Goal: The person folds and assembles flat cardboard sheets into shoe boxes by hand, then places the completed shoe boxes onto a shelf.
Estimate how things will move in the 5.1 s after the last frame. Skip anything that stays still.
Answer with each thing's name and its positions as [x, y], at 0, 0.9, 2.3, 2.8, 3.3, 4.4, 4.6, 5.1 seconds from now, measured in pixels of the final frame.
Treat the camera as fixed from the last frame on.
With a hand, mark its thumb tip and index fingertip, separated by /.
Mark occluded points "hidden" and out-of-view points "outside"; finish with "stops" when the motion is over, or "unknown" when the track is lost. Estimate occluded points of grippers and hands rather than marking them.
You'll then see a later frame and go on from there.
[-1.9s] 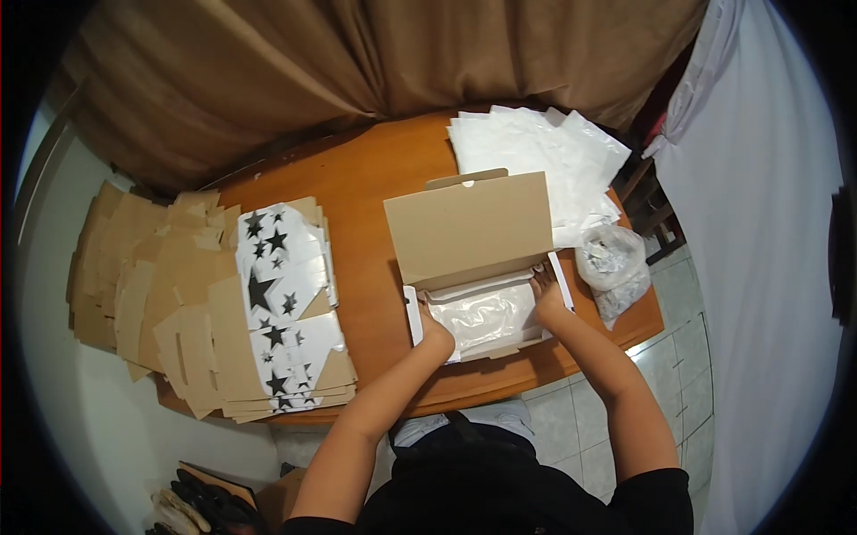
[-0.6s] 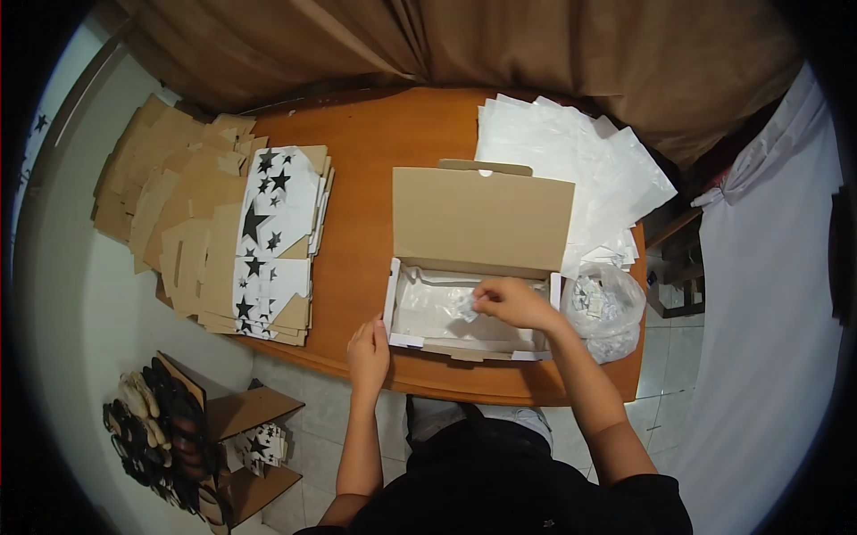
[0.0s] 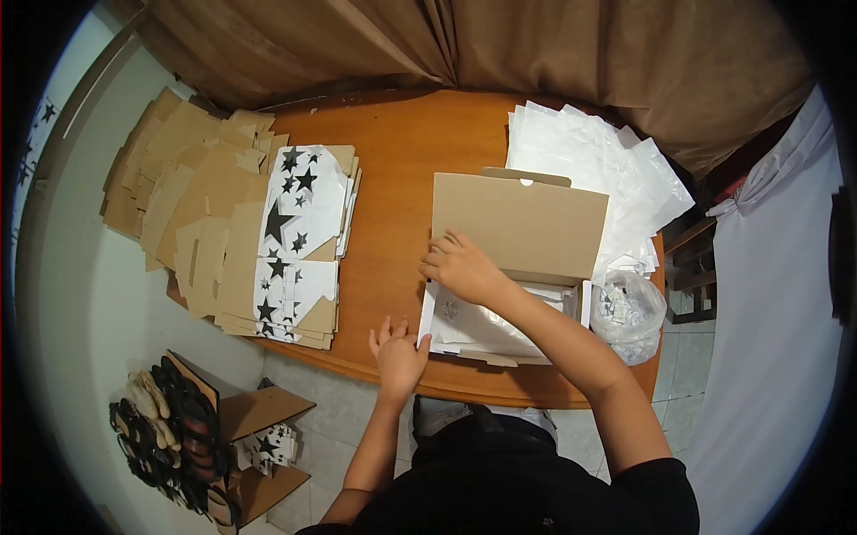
star-patterned shoe box with paper lining: [509, 285] [505, 287] [507, 290] [508, 323] [517, 305] [478, 300] stops
left hand: [425, 339]/[416, 333] [422, 337]/[410, 336] [428, 325]/[414, 322] [431, 326]/[416, 308] [446, 326]/[458, 308] [408, 338]/[422, 316] [421, 346]/[432, 322] [460, 357]/[462, 348]
right hand: [439, 274]/[428, 268] [519, 185]/[509, 168] [541, 190]/[544, 186] [548, 311]/[554, 295] [521, 361]/[520, 350] [491, 356]/[473, 338] [497, 357]/[482, 332] [481, 363]/[480, 355]

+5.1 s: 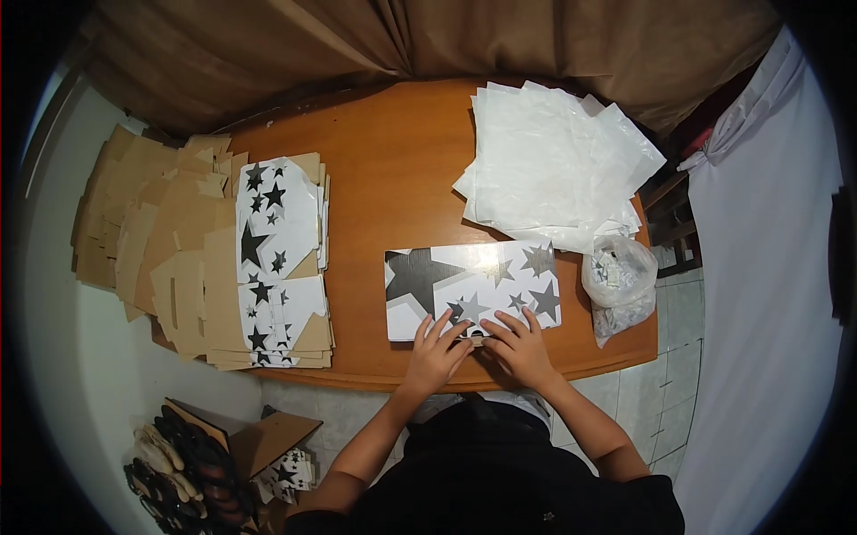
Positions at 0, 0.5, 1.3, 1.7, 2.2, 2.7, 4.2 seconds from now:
star-patterned shoe box with paper lining: [471, 292] [472, 290] [472, 290] [472, 290] [472, 291] [473, 289] [407, 256]
left hand: [468, 349]/[468, 339] [464, 350]/[467, 343] [462, 346]/[466, 340] [465, 342]/[466, 334] [466, 340]/[466, 326] [478, 337]/[476, 316] [379, 292]/[376, 224]
right hand: [490, 351]/[488, 343] [494, 352]/[487, 343] [495, 347]/[492, 338] [496, 343]/[495, 338] [499, 345]/[494, 336] [514, 264]/[519, 241] [446, 285]/[477, 209]

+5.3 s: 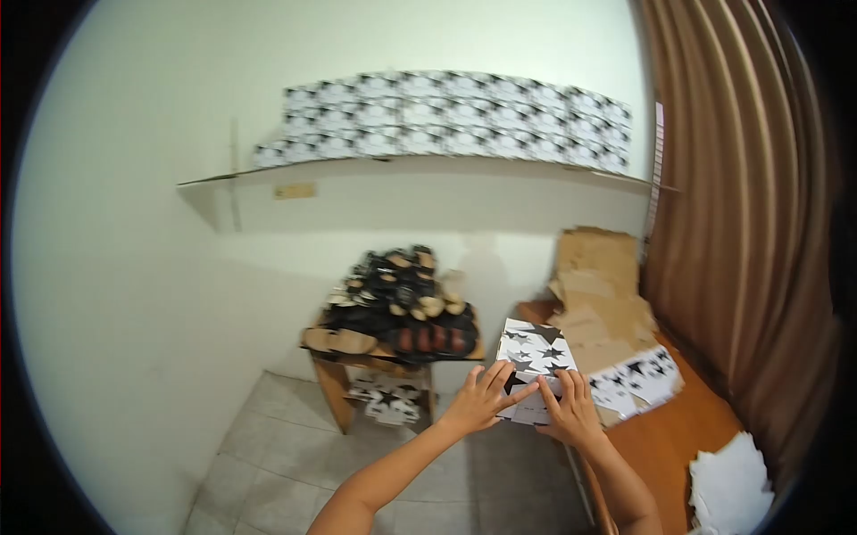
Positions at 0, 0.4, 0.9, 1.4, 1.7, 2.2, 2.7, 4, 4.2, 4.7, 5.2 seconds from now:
star-patterned shoe box with paper lining: [536, 368] [292, 314] [220, 240] [226, 140] [247, 132] [259, 131] [266, 131] hidden hidden hidden hidden
left hand: [501, 415]/[535, 383] [284, 370]/[285, 337] [217, 289]/[214, 257] [223, 167]/[220, 140] [241, 149]/[239, 123] [260, 148]/[254, 128] [266, 154]/[261, 140] [367, 319]/[374, 316] [413, 358]/[423, 351] [517, 389]/[528, 382] [591, 408]/[604, 397]
right hand: [540, 425]/[538, 378] [310, 368]/[285, 330] [238, 277]/[215, 251] [245, 156]/[224, 135] [262, 143]/[244, 120] [268, 143]/[258, 121] [267, 148]/[273, 134] [375, 329]/[383, 326] [420, 370]/[434, 367] [523, 403]/[537, 403] [609, 411]/[617, 415]

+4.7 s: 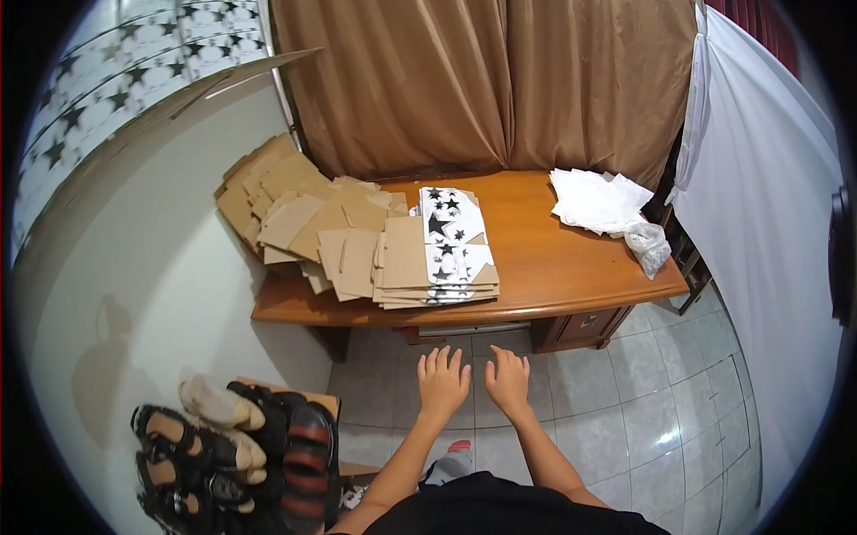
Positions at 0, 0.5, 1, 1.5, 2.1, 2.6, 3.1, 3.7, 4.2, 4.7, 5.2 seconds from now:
star-patterned foldable cardboard shoe box: [442, 243] [442, 243] [446, 234] [446, 221] [454, 225] [557, 197] [555, 213] [553, 222] stops
left hand: [467, 369]/[457, 352] [478, 288]/[470, 269] [472, 255]/[455, 244] [470, 243]/[444, 220] [470, 225]/[466, 202] [535, 213]/[528, 196] [544, 246]/[526, 232] [544, 249]/[525, 232] [548, 254]/[546, 245] [560, 248]/[554, 242] [577, 258]/[566, 236]
right hand: [489, 365]/[493, 347] [492, 271]/[495, 265] [487, 264]/[492, 260] [462, 240]/[467, 237] [497, 235]/[492, 240] [579, 189]/[581, 198] [573, 201]/[570, 201] [556, 223]/[557, 205] stops

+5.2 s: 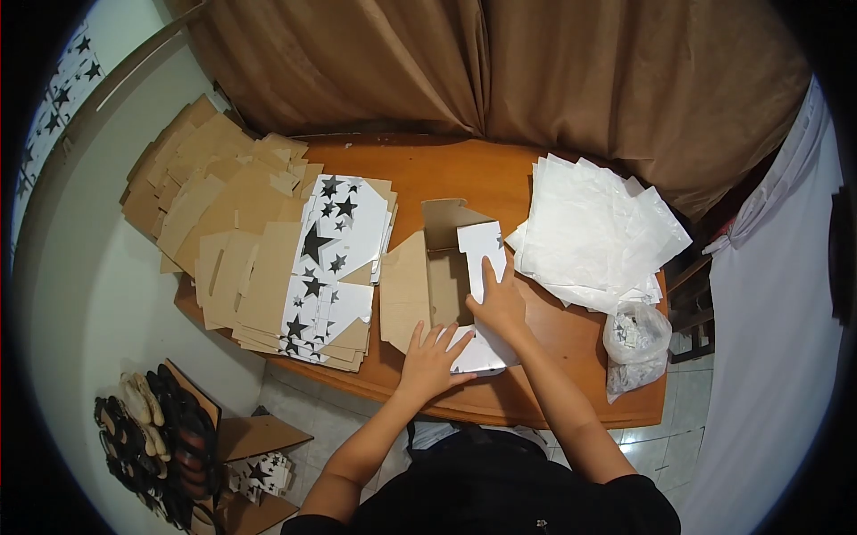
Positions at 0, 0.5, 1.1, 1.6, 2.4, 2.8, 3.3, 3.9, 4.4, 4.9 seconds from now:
star-patterned foldable cardboard shoe box: [459, 294] [472, 306] [476, 305] [476, 306] [473, 306] [479, 308] [478, 308] [473, 263] [465, 263] [467, 269]
left hand: [473, 375]/[470, 332] [476, 391]/[475, 352] [469, 238]/[482, 214] [460, 280]/[468, 273] [408, 271]/[395, 267] [471, 317]/[466, 288] [470, 318]/[465, 291] [421, 234]/[424, 239] [436, 309]/[423, 284] [477, 360]/[462, 323]
right hand: [471, 299]/[488, 258] [478, 316]/[506, 274] [476, 309]/[504, 266] [479, 306]/[506, 257] [489, 290]/[511, 264] [508, 288]/[524, 261] [510, 288]/[527, 264] [500, 260]/[519, 229] [511, 300]/[511, 288] [466, 299]/[479, 265]

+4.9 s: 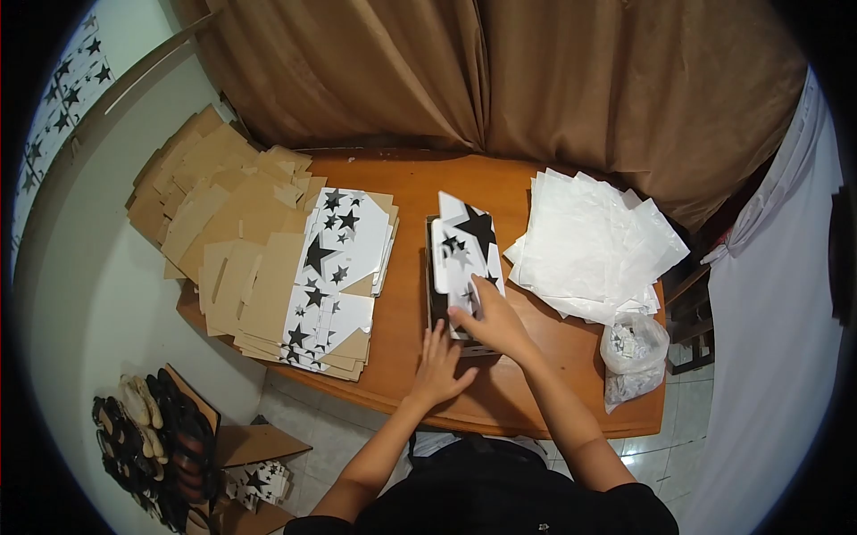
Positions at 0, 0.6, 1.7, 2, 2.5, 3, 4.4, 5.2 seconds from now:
star-patterned foldable cardboard shoe box: [465, 281] [457, 324] [469, 327] [474, 334] [467, 323] [469, 327] [461, 329] [469, 329]
left hand: [475, 370]/[460, 333] [403, 365]/[418, 350] [421, 379]/[415, 374] [424, 375]/[416, 371] [398, 367]/[416, 354] [381, 365]/[393, 356] [384, 353]/[374, 325] [531, 405]/[530, 399]
right hand: [464, 310]/[477, 277] [548, 287]/[531, 266] [436, 365]/[425, 343] [456, 368]/[442, 349] [485, 373]/[481, 361] [519, 417]/[515, 404] [400, 300]/[403, 299] [548, 360]/[548, 346]

